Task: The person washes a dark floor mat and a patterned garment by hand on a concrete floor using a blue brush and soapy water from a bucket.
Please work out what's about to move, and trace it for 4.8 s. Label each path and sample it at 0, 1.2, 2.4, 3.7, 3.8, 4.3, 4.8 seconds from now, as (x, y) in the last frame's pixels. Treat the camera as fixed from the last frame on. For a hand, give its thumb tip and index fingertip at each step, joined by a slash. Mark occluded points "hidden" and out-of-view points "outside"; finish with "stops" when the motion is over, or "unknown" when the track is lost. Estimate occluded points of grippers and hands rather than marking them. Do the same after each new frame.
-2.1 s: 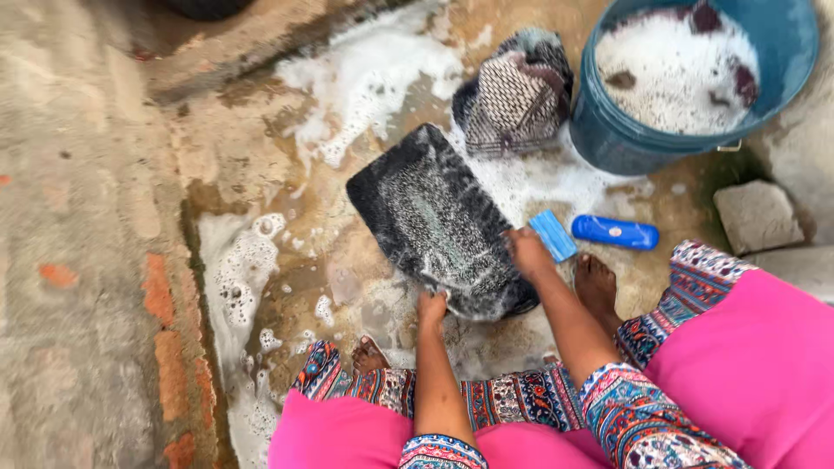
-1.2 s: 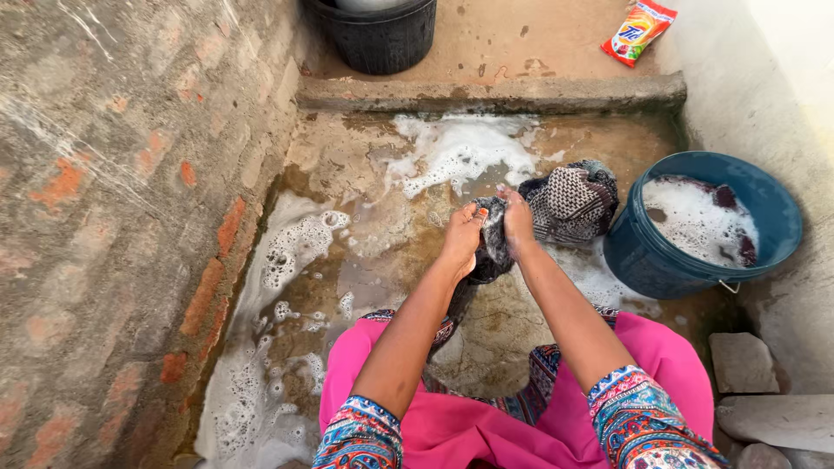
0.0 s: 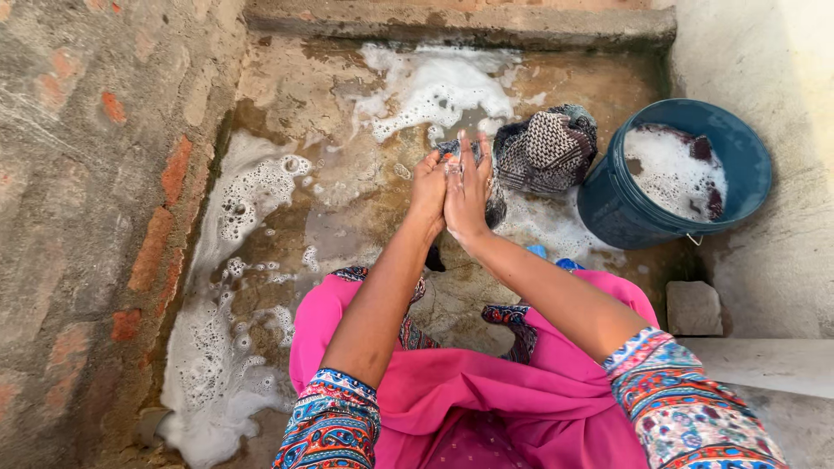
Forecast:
dark floor mat: (485, 202) (440, 184) (465, 210) (444, 188) (441, 193) (438, 211) (441, 218)
left hand: (451, 165)/(447, 152) (403, 155)/(385, 149) (425, 151)/(420, 146) (413, 113)/(427, 142) (405, 111)/(422, 146) (402, 117)/(411, 143) (418, 124)/(431, 152)
right hand: (453, 162)/(464, 132) (479, 132)/(476, 139) (467, 146)/(477, 118) (452, 155)/(451, 139) (445, 157)/(444, 140) (437, 158)/(440, 148) (443, 153)/(446, 169)

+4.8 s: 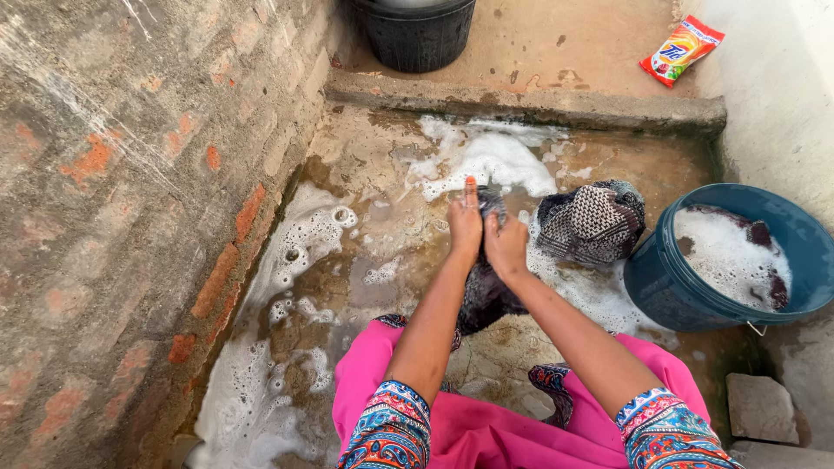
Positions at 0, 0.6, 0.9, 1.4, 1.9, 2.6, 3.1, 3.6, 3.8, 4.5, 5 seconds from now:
dark floor mat: (485, 274) (494, 259) (485, 259) (506, 228) (504, 236) (498, 262) (505, 274) (507, 275) (507, 267) (501, 161) (481, 282)
left hand: (470, 188)/(479, 213) (468, 172)/(464, 177) (474, 178)/(466, 176) (518, 237)/(494, 193) (497, 238)/(494, 191) (477, 236)/(504, 228) (526, 258)/(533, 257) (453, 248)/(453, 231) (436, 240)/(440, 238) (441, 140)/(454, 119) (442, 337)/(447, 339)
right hand: (492, 214)/(493, 228) (486, 221)/(496, 203) (489, 234)/(525, 239) (518, 206)/(510, 208) (517, 203)/(507, 202) (543, 245)/(531, 213) (570, 244)/(530, 206) (572, 243)/(554, 230) (581, 235)/(569, 221) (591, 140)/(583, 119) (537, 347)/(526, 337)

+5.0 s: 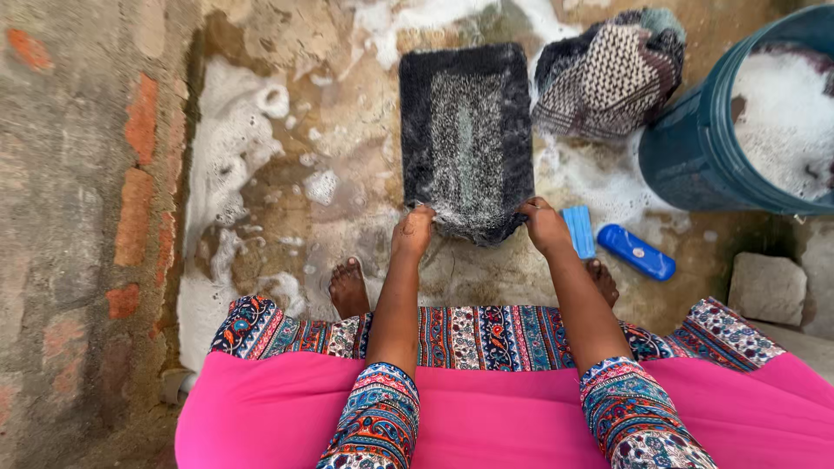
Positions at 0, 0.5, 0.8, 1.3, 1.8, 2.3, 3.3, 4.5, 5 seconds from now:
dark floor mat: (465, 141) (470, 161) (474, 167) stops
light blue scrub brush: (579, 232) (568, 208) (569, 206) (455, 212) (459, 217) (473, 197) (468, 171) (425, 110) (468, 88)
left hand: (421, 221)/(427, 222) (420, 245)/(421, 234) (416, 241)/(421, 200) (411, 217)/(425, 184) (408, 216)/(425, 178) (406, 220)/(421, 174) (398, 218)/(409, 179) (425, 236)/(383, 189) (418, 226)/(420, 175)
right hand: (531, 222)/(519, 211) (554, 230)/(570, 202) (558, 222)/(567, 195) (455, 232)/(466, 218) (454, 232)/(456, 228) (471, 212)/(462, 201) (474, 198)/(455, 188) (417, 139)/(412, 121) (464, 107)/(458, 91)

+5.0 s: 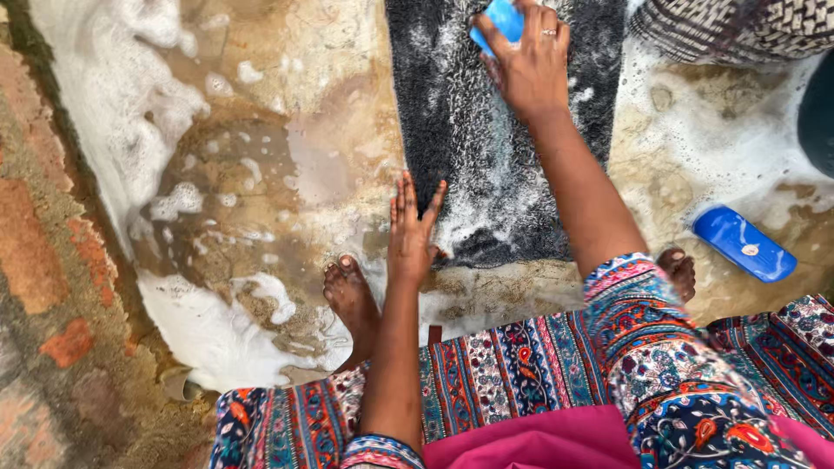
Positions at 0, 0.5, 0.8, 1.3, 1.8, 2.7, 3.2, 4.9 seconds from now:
dark floor mat: (502, 117) (502, 117) (502, 117) (502, 117) (498, 116) (511, 127) (512, 142) (512, 142)
light blue scrub brush: (499, 27) (579, 45) (584, 145) (590, 24) (694, 193) (694, 193) (694, 193) (483, 137)
left hand: (432, 237)/(428, 172) (488, 165)/(464, 120) (489, 173)/(468, 128) (490, 179)/(470, 131) (449, 154)/(411, 139) (398, 118)/(394, 106) (417, 220)/(420, 225) (430, 206)/(423, 154)
right hand: (490, 47)/(480, 18) (561, 73)/(565, 42) (565, 150)/(584, 121) (571, 26)/outside (624, 157)/(648, 127) (675, 102)/(662, 91) (656, 198)/(659, 187) (476, 145)/(486, 113)

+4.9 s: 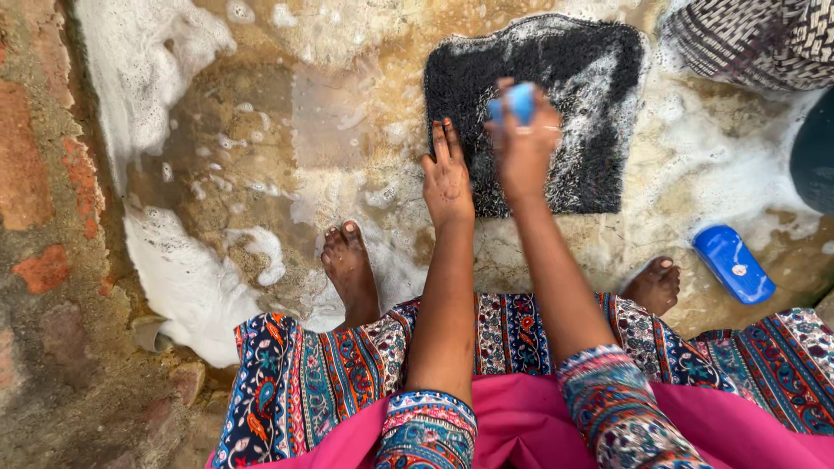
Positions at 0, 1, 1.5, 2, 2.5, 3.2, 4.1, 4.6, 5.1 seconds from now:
light blue scrub brush: (513, 107) (548, 60) (488, 83) (573, 59) (606, 58) (539, 123) (603, 97) (558, 23) (518, 59)
left hand: (440, 178)/(442, 121) (457, 179)/(447, 115) (453, 166)/(446, 122) (451, 157)/(463, 104) (466, 182)/(467, 98) (446, 163)/(462, 85) (447, 150)/(465, 88) (451, 148)/(467, 87) (455, 183)/(442, 123)
right hand: (502, 117)/(519, 84) (530, 76)/(541, 39) (484, 96)/(488, 66) (550, 77)/(562, 57) (566, 69)/(582, 40) (533, 146)/(524, 118) (573, 110)/(592, 78) (534, 50)/(550, 9) (498, 88)/(508, 54)

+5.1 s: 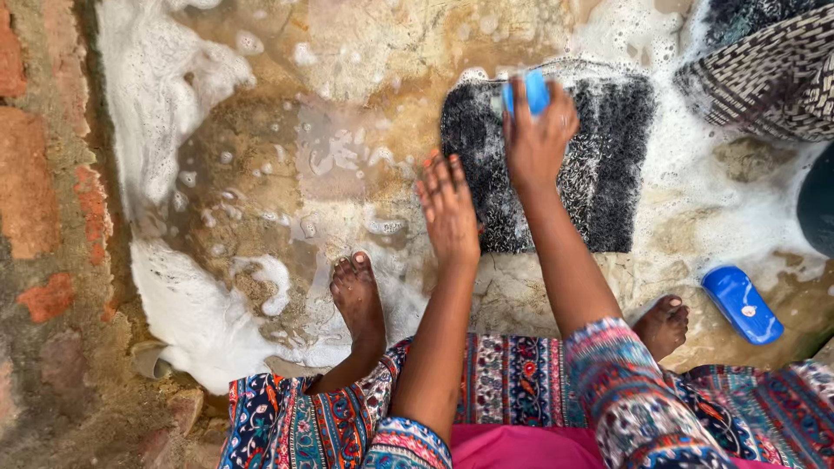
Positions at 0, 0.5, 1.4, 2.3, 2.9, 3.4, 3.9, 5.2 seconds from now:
light blue scrub brush: (525, 96) (452, 124) (451, 169) (491, 165) (648, 106) (661, 216) stops
left hand: (460, 211)/(449, 153) (477, 210)/(396, 184) (475, 212)/(390, 182) (473, 219)/(390, 179) (473, 219)/(393, 176) (503, 198)/(499, 146) (520, 162)/(516, 117) (517, 177)/(505, 137)
right hand: (504, 121)/(515, 91) (466, 144)/(447, 127) (465, 179)/(440, 167) (499, 176)/(496, 166) (598, 112)/(619, 82) (548, 203)/(582, 169) (556, 174)/(595, 139) (532, 173)/(554, 135)

